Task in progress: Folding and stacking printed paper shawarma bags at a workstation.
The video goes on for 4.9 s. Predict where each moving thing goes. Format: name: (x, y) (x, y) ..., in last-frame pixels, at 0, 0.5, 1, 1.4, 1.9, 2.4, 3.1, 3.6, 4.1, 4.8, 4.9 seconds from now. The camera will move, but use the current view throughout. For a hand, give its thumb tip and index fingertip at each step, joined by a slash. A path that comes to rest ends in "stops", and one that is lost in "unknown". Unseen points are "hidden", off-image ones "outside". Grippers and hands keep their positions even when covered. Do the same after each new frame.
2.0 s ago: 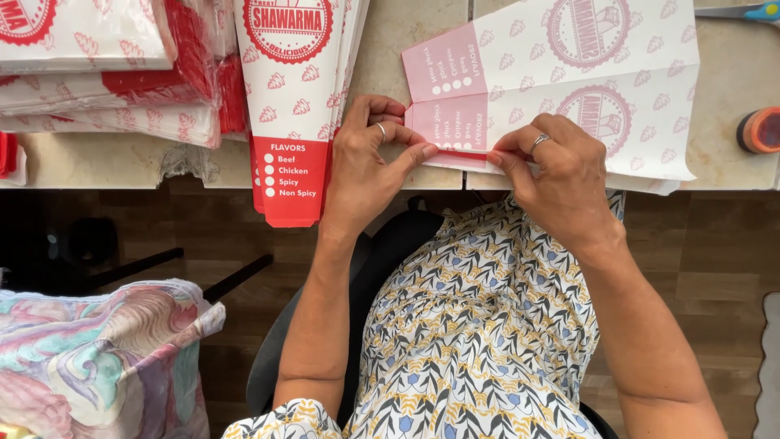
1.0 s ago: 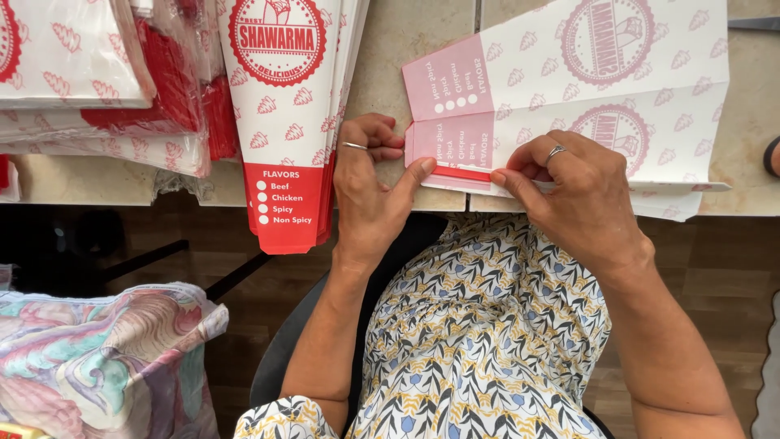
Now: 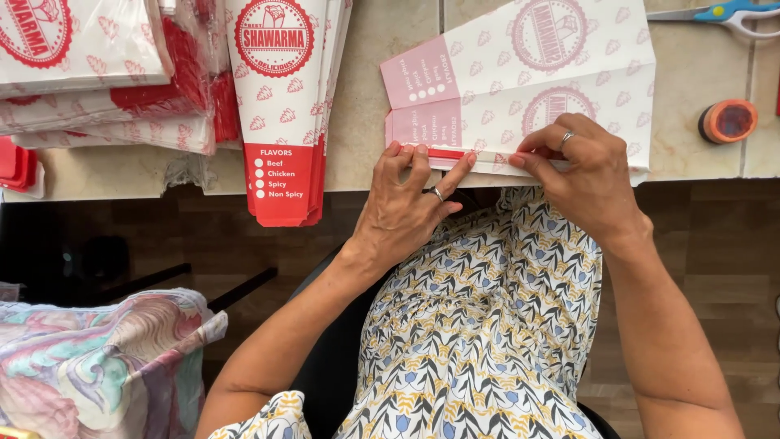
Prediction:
printed paper shawarma bag: (529, 88) (529, 89) (530, 88) (529, 87) (531, 87) (529, 83) (525, 89) (521, 89) (521, 91) (516, 97) (517, 97)
small orange tape roll: (728, 122) (728, 122) (728, 122) (728, 122) (728, 122) (734, 119) (535, 172) (538, 168) (461, 152) (443, 158) (441, 159)
left hand: (466, 199)/(472, 157) (459, 225)/(487, 153) (456, 225)/(499, 156) (455, 219)/(500, 156) (453, 215)/(500, 156) (464, 213)/(498, 157) (459, 213)/(493, 157) (463, 207)/(491, 155) (446, 167)/(444, 144) (479, 200)/(452, 149) (490, 185)/(454, 148)
right hand: (514, 152)/(527, 151) (520, 156)/(546, 152) (544, 159)/(565, 152) (575, 160)/(594, 157) (603, 159)/(634, 151) (695, 121)/(739, 120) (507, 181)/(522, 162) (511, 177)/(527, 161) (441, 169)/(454, 136) (481, 180)/(495, 163) (494, 180)/(496, 164)

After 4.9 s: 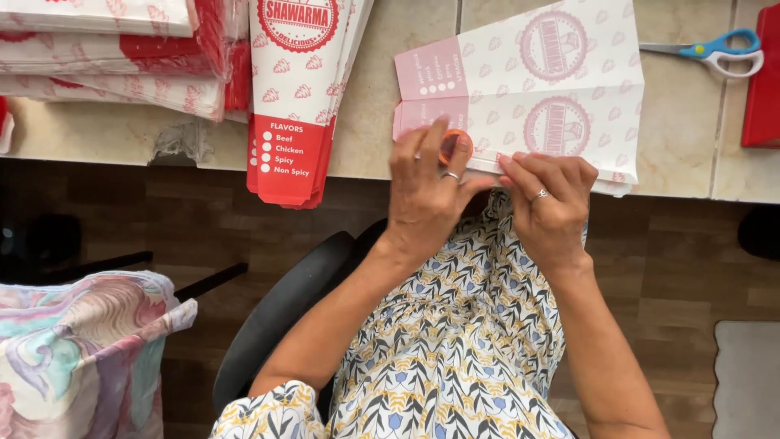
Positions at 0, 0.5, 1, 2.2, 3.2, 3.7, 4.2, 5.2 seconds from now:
printed paper shawarma bag: (529, 94) (528, 93) (527, 95) (532, 107) (530, 115) (536, 120) (541, 116) (542, 116)
small orange tape roll: (452, 146) hidden hidden (375, 111) stops
left hand: (496, 176)/(466, 136) (393, 133)/(386, 120) (394, 123)/(394, 109) (504, 178)/(493, 132) (503, 175)/(492, 135) (450, 114)/(451, 123) (435, 111)/(445, 125) (448, 108)/(446, 121)
right hand: (498, 172)/(502, 158) (502, 165)/(507, 156) (502, 166)/(505, 156) (503, 132)/(514, 134) (506, 136)/(510, 141) (504, 137)/(506, 138) (557, 155)/(560, 152) (582, 163)/(586, 165)

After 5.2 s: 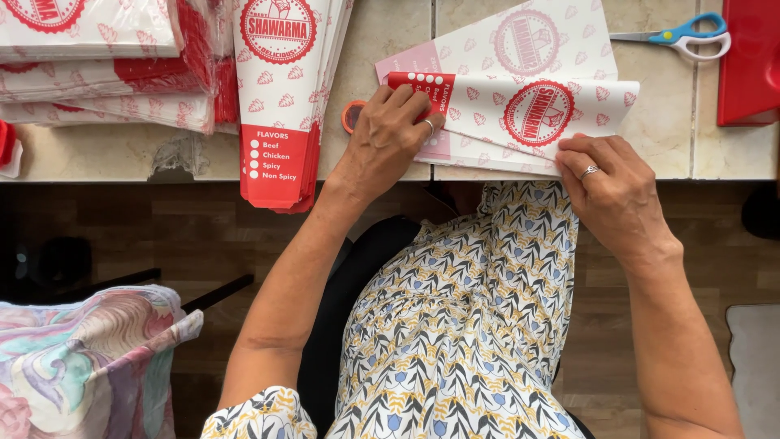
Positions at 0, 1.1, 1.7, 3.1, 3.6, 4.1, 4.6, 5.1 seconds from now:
printed paper shawarma bag: (517, 112) (514, 109) (502, 110) (511, 117) (513, 115) (511, 115) (511, 118) (505, 87)
small orange tape roll: (356, 117) (356, 117) (462, 96) (490, 82) (578, 159) (440, 83) (657, 95) (666, 107)
left hand: (427, 110)/(425, 123) (498, 191)/(510, 128) (497, 197)/(510, 134) (497, 198)/(508, 134) (497, 199)/(513, 135) (493, 193)/(510, 136) (496, 175)/(509, 129) (468, 113)/(521, 94)
right hand: (559, 155)/(563, 157) (514, 134)/(533, 134) (453, 102)/(451, 90) (486, 94)/(482, 75) (567, 171)/(579, 154) (428, 104)/(430, 83) (640, 94)/(657, 75) (645, 109)/(667, 90)

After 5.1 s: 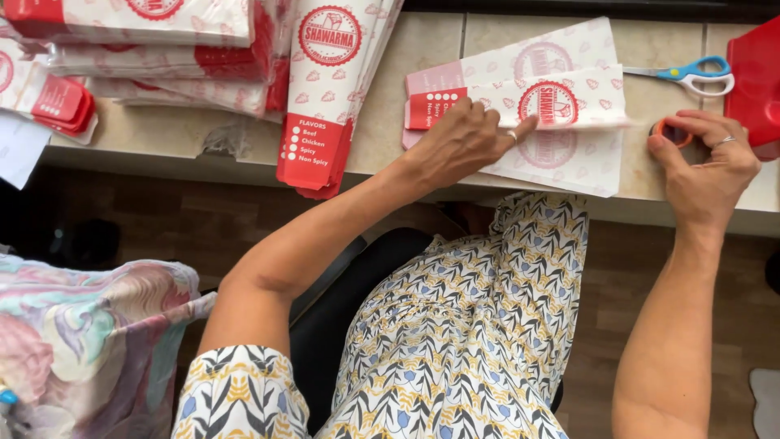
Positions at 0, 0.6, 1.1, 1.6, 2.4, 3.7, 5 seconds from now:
printed paper shawarma bag: (522, 105) (334, 72) (329, 67) (327, 77) stops
printed paper shawarma bag: (531, 68) (531, 68) (531, 68) (522, 109) stops
left hand: (486, 126)/(535, 111) (354, 134)/(296, 113) (366, 122)/(300, 97) (479, 170)/(475, 152) (486, 165)/(475, 154) (486, 162)/(478, 155) (481, 169)/(475, 155)
right hand: (652, 137)/(671, 119) (649, 138)/(671, 122) (653, 145)/(681, 122) (545, 179)/(555, 170) (549, 172)/(556, 167) (535, 166)/(540, 164) (529, 166)/(537, 166)

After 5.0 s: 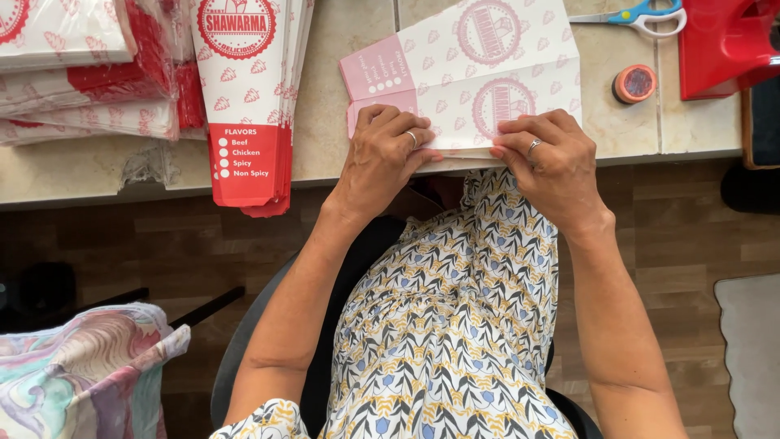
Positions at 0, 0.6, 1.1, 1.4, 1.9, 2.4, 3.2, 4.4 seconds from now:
left hand: (440, 153)/(431, 139) (442, 140)/(430, 137) (391, 150)/(383, 135) (390, 147)/(382, 138) (380, 148)/(366, 135) (375, 138)/(366, 142) (372, 128)/(362, 135) (382, 166)/(419, 136)
right hand: (490, 142)/(498, 140) (450, 144)/(453, 142) (438, 146)/(445, 147) (436, 144)/(441, 147) (422, 142)/(428, 145) (425, 138)/(430, 143) (432, 139)/(439, 136) (470, 135)/(479, 133)

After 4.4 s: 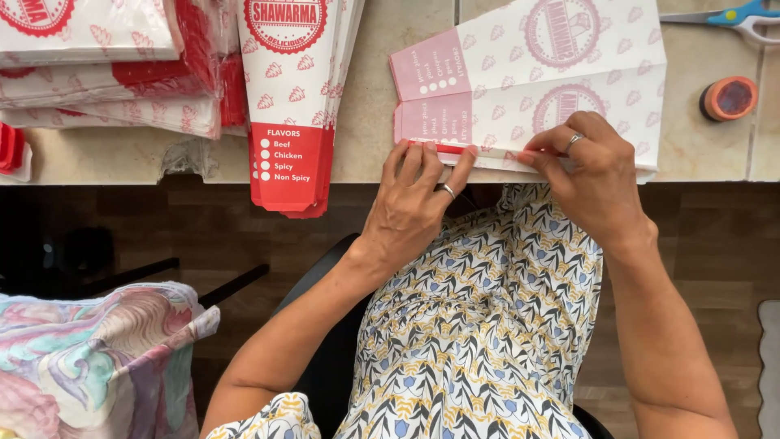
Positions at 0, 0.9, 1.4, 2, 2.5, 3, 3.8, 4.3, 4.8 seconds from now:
small orange tape roll: (728, 99) (728, 99) (728, 99) (728, 99) (728, 99) (728, 99) (600, 164) (604, 164) (498, 158)
left hand: (425, 177)/(471, 149) (470, 225)/(510, 151) (468, 213)/(512, 150) (466, 208)/(510, 152) (466, 202)/(509, 151) (470, 209)/(509, 150) (469, 210)/(506, 148) (474, 218)/(504, 152) (493, 212)/(473, 140)
right hand: (524, 147)/(535, 146) (564, 158)/(575, 149) (563, 159)/(596, 156) (588, 154)/(615, 160) (605, 153)/(623, 149) (700, 115)/(738, 105) (572, 173)/(592, 159) (579, 167)/(598, 156) (461, 168)/(480, 122)

